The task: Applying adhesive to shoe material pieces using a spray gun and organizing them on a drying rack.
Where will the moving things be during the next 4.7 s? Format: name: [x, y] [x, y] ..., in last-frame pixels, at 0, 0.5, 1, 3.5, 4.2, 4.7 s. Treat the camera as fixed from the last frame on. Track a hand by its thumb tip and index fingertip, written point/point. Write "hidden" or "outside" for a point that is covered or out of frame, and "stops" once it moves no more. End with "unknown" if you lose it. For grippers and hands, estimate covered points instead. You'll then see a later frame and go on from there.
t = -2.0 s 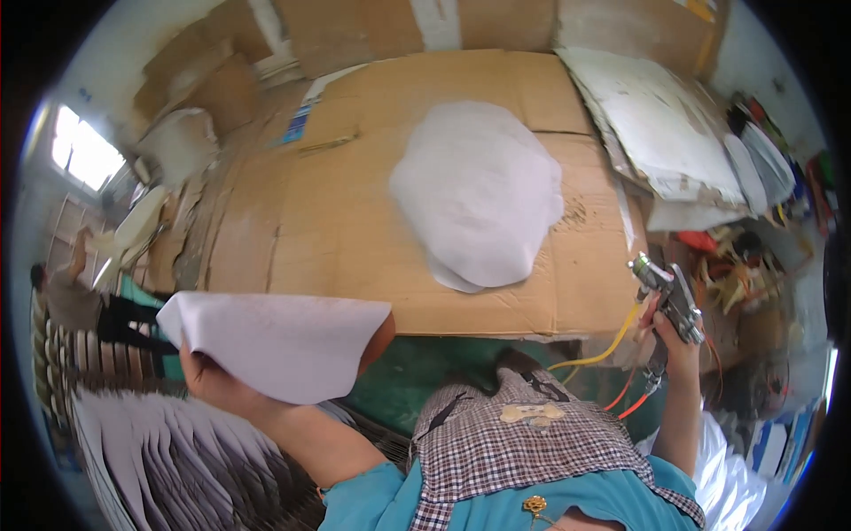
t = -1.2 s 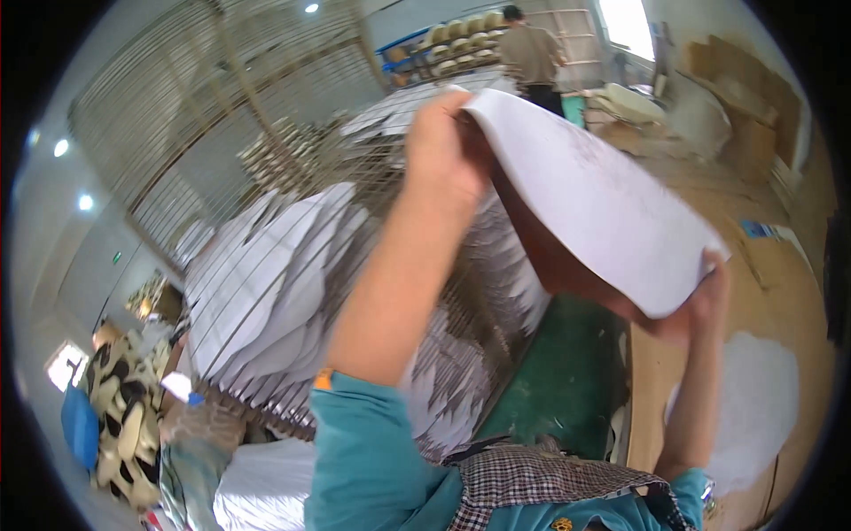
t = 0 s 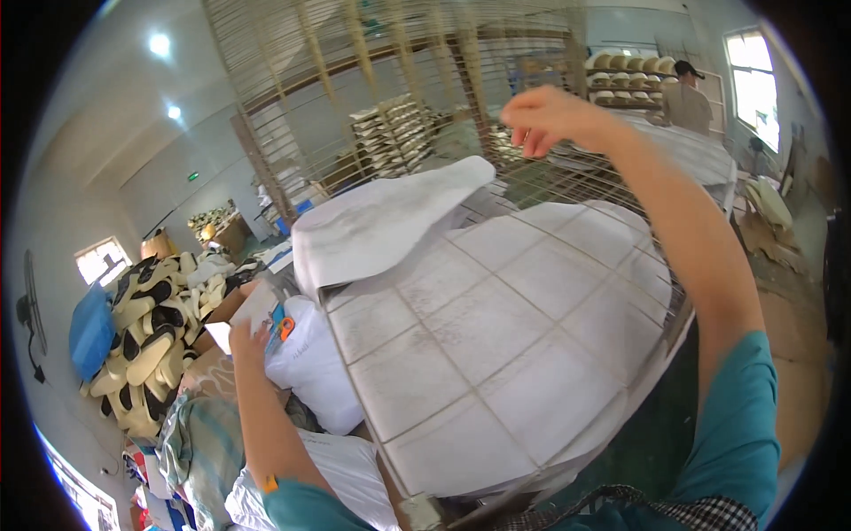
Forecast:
left hand: [261, 319]/[259, 311] [514, 485]/[516, 484] [718, 491]/[717, 485] outside [685, 475]/[688, 470] unknown
right hand: [518, 125]/[521, 134] [744, 463]/[748, 458] outside/[738, 530] [748, 381]/[747, 381] unknown

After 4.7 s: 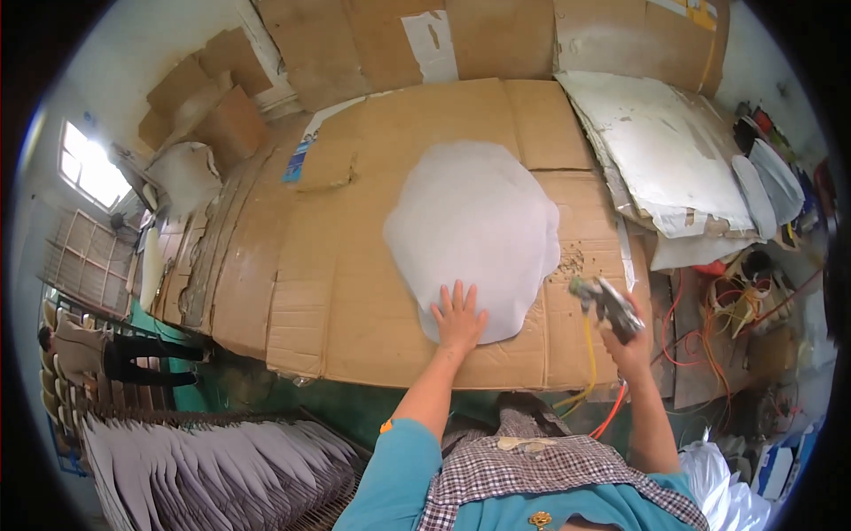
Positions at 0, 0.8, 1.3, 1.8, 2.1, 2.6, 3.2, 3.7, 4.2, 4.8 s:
metal spray gun: [612, 308] [614, 381] [629, 428] [654, 416] [650, 445] [637, 373] [678, 400] [698, 389] [689, 385] [684, 387]
white-backed brown leather piece: [472, 236] [472, 236] [472, 236] [472, 236] [472, 236] [472, 236] [472, 236] [471, 238] [469, 237] [439, 252]
left hand: [484, 312]/[471, 287] [378, 421]/[379, 416] [397, 420]/[398, 418] [405, 425]/[406, 423] [404, 424]/[406, 421] [406, 424]/[407, 421] [416, 340]/[413, 336] [460, 317]/[443, 314] [456, 309]/[450, 309] [362, 269]/[366, 251]
right hand: [608, 333]/[617, 300] [596, 405]/[607, 356] [616, 441]/[630, 392] [635, 437]/[658, 385] [634, 464]/[654, 414] [619, 395]/[633, 346] [661, 421]/[675, 369] [680, 413]/[691, 365] [675, 407]/[685, 359] [671, 415]/[677, 363]

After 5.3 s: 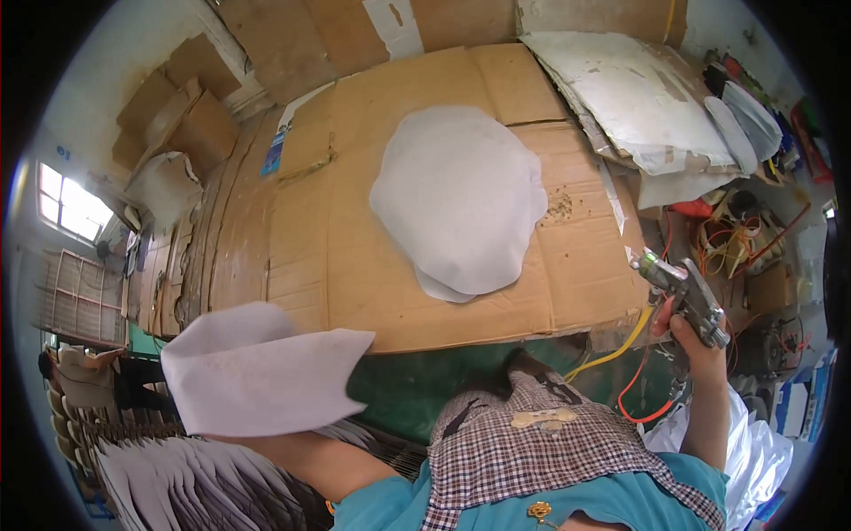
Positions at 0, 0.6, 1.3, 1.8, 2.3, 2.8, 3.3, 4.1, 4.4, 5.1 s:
metal spray gun: [685, 295] [688, 339] [685, 333] [666, 350] [671, 379] [666, 326] [538, 246] stops
white-backed brown leather piece: [266, 376] [280, 426] [276, 415] [292, 400] [282, 406] [281, 404] [257, 353] [263, 406] [246, 371] hidden
left hand: [215, 355]/[215, 319] [215, 387]/[209, 354] [217, 393]/[201, 367] [229, 395]/[205, 378] [220, 398]/[202, 383] [205, 404]/[200, 377] [169, 349]/[163, 337] [205, 501]/[196, 486] [214, 460]/[206, 452] unknown
right hand: [673, 322]/[678, 278] [669, 372]/[677, 320] [668, 360]/[678, 312] [648, 386]/[658, 333] [657, 406]/[666, 354] [650, 351]/[657, 303] [474, 272]/[471, 274] [260, 282]/[249, 278] [223, 261]/[212, 256] unknown

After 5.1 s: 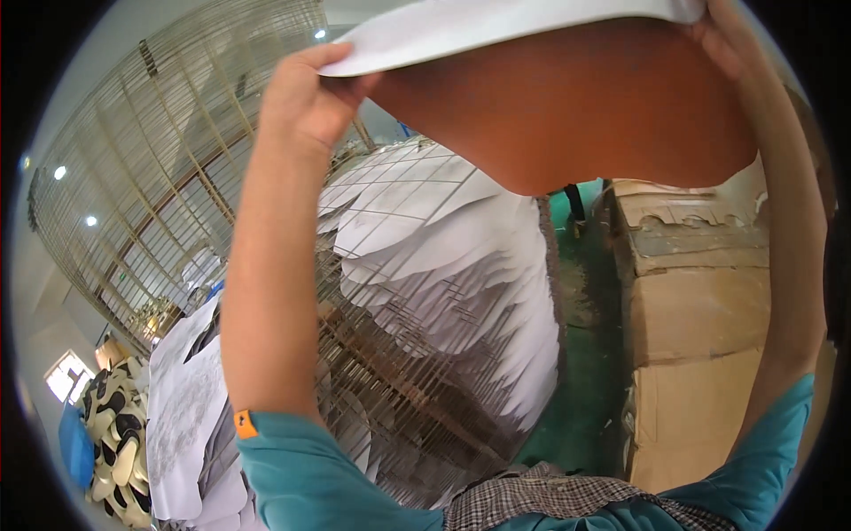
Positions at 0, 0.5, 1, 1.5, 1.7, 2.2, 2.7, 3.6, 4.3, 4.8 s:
white-backed brown leather piece: [545, 86] [368, 96] [362, 166] stops
white-backed brown leather piece: hidden hidden hidden hidden hidden hidden outside [734, 426] [433, 111] [402, 194]
left hand: [349, 40]/[358, 42] [283, 106]/[284, 102] [257, 171]/[258, 173] [689, 309]/[692, 302] [670, 500]/[674, 493] outside [668, 526]/[673, 514] [707, 377]/[717, 366] [326, 103]/[340, 99] [306, 193]/[317, 184]
right hand: outside [413, 27]/[411, 22] [486, 110]/[485, 116] [718, 478]/[719, 474] unknown

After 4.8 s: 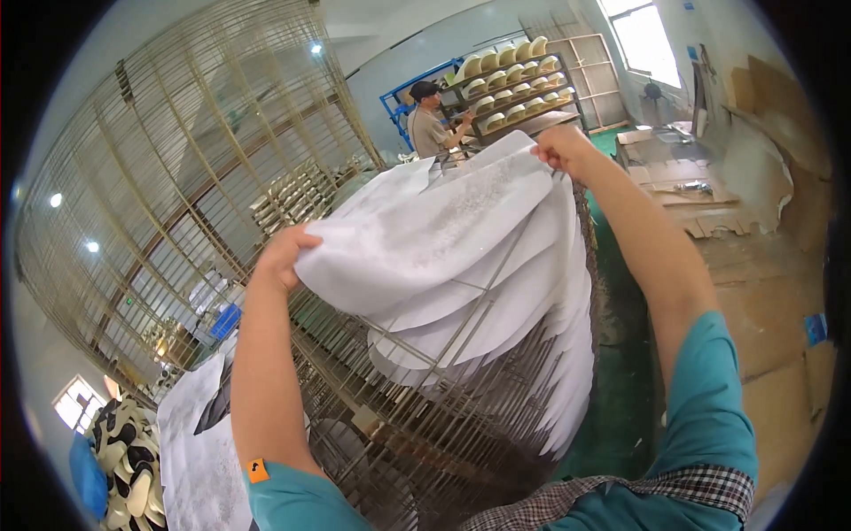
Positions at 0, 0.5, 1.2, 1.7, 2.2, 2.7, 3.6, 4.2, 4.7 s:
hinged wire rack shelf: [179, 186] [179, 186] [179, 186] [179, 186] [179, 186] [179, 186] [200, 250] [195, 256] outside
left hand: [317, 240]/[328, 225] [321, 229]/[333, 211] [339, 241]/[339, 217] [224, 254]/[213, 246] unknown
right hand: [535, 147]/[533, 142] [547, 132]/[550, 131] [510, 102]/[515, 100] [564, 114]/[559, 109] [476, 440]/[465, 432] outside outside outside unknown

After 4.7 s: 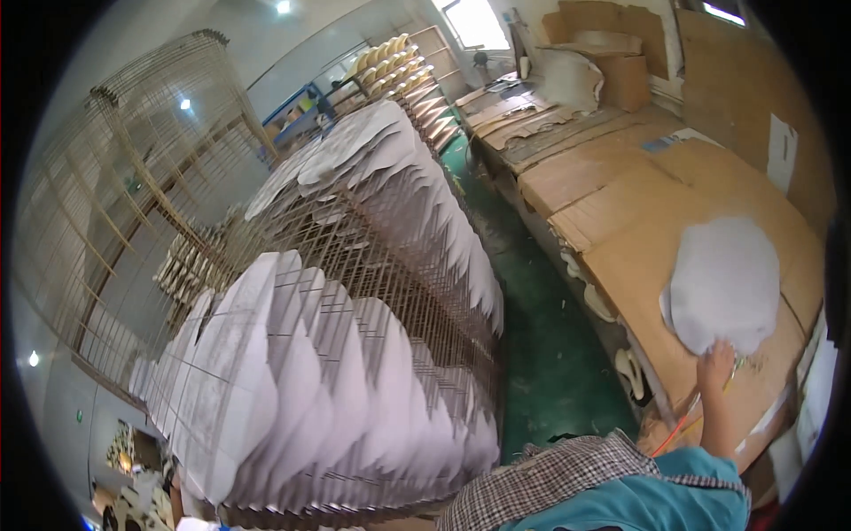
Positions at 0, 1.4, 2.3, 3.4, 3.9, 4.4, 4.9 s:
metal spray gun: hidden [754, 391] [745, 418] [770, 381] [774, 429] [772, 451] [775, 441]
right hand: [705, 358]/[720, 338] [741, 377]/[761, 371] [735, 393]/[756, 396] [755, 373]/[775, 364] [768, 413]/[782, 404] [763, 439]/[782, 422] [770, 424]/[782, 423]

